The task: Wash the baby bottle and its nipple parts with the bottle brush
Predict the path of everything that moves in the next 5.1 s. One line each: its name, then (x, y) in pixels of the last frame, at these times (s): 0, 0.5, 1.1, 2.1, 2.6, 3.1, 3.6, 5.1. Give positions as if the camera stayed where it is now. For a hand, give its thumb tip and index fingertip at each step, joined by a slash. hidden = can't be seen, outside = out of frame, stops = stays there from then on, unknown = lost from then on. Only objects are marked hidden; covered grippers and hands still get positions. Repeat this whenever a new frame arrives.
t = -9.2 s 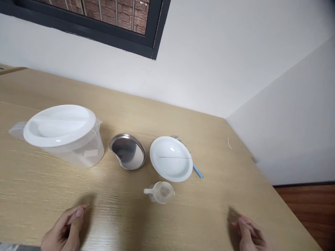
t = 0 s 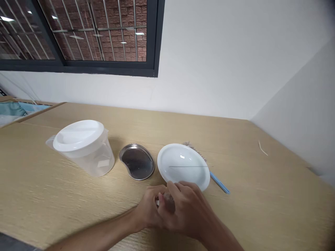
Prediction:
clear baby bottle with white handles: hidden (170, 209) (171, 208) (170, 208) (170, 208) (170, 208) (170, 208) (164, 203)
clear bottle cap: (168, 202) (198, 185) (202, 169) (196, 175) (195, 177) (195, 176) (195, 175) (179, 165)
white collar ring with nipple: hidden (171, 205) (170, 205) (170, 205) (170, 205) (170, 205) (170, 204) (167, 199)
right hand: (166, 194)/(170, 202) (189, 181)/(191, 175) (196, 169)/(205, 158) (187, 172)/(195, 176) (186, 173)/(196, 180) (187, 172)/(195, 180) (190, 170)/(195, 179) (167, 212)/(161, 193)

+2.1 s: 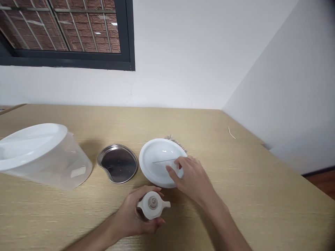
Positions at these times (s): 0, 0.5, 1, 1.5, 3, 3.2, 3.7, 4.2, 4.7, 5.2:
clear baby bottle with white handles: (152, 208) (152, 208) (152, 209) (152, 209) (145, 204) stops
clear bottle cap: (176, 168) (176, 170) (176, 169) (176, 168) (158, 162) stops
white collar ring with nipple: (152, 204) (152, 204) (152, 204) (152, 204) (148, 200) (148, 199) (148, 200) (149, 200) stops
left hand: (161, 222)/(161, 193) (161, 224)/(161, 192) (162, 223)/(161, 192) (162, 224)/(161, 192) (155, 219)/(157, 185) (156, 215)/(157, 189) (155, 220)/(156, 192) (155, 217)/(156, 180) (154, 224)/(155, 182) (152, 219)/(153, 185)
right hand: (169, 166)/(177, 168) (169, 167)/(178, 172) (169, 166)/(178, 172) (172, 163)/(177, 171) (148, 213)/(141, 195) (154, 208)/(140, 188) (150, 212)/(140, 188) (154, 206)/(150, 170) (145, 224)/(143, 188) (151, 215)/(142, 184)

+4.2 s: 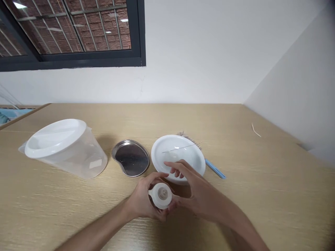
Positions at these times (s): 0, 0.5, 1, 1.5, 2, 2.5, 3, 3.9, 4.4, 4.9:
clear baby bottle with white handles: (161, 199) (161, 198) (160, 199) (163, 197) (167, 205) stops
white collar ring with nipple: (162, 195) (162, 194) (163, 192) (170, 175) (169, 178) (169, 182) (171, 180) (185, 162) (181, 165) (186, 162)
left hand: (168, 212)/(169, 176) (168, 218)/(168, 178) (165, 213)/(166, 180) (171, 221)/(164, 176) (158, 185)/(163, 185) (164, 191)/(169, 194) (163, 190)/(168, 191) (163, 193)/(170, 193) (163, 193)/(169, 194) (162, 194)/(170, 192)
right hand: (168, 201)/(163, 166) (159, 217)/(157, 182) (166, 209)/(156, 178) (172, 184)/(168, 162) (165, 192)/(171, 174) (165, 194)/(171, 179) (173, 178)/(176, 180) (180, 161)/(185, 164) (180, 166)/(183, 158) (185, 165)/(183, 158)

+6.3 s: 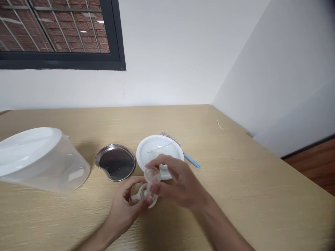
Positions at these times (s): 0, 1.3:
translucent straw insert with round top: (152, 176) (178, 148)
left hand: (152, 195)/(150, 182) (158, 210)/(151, 182)
right hand: (149, 186)/(147, 171) (176, 150)/(177, 144)

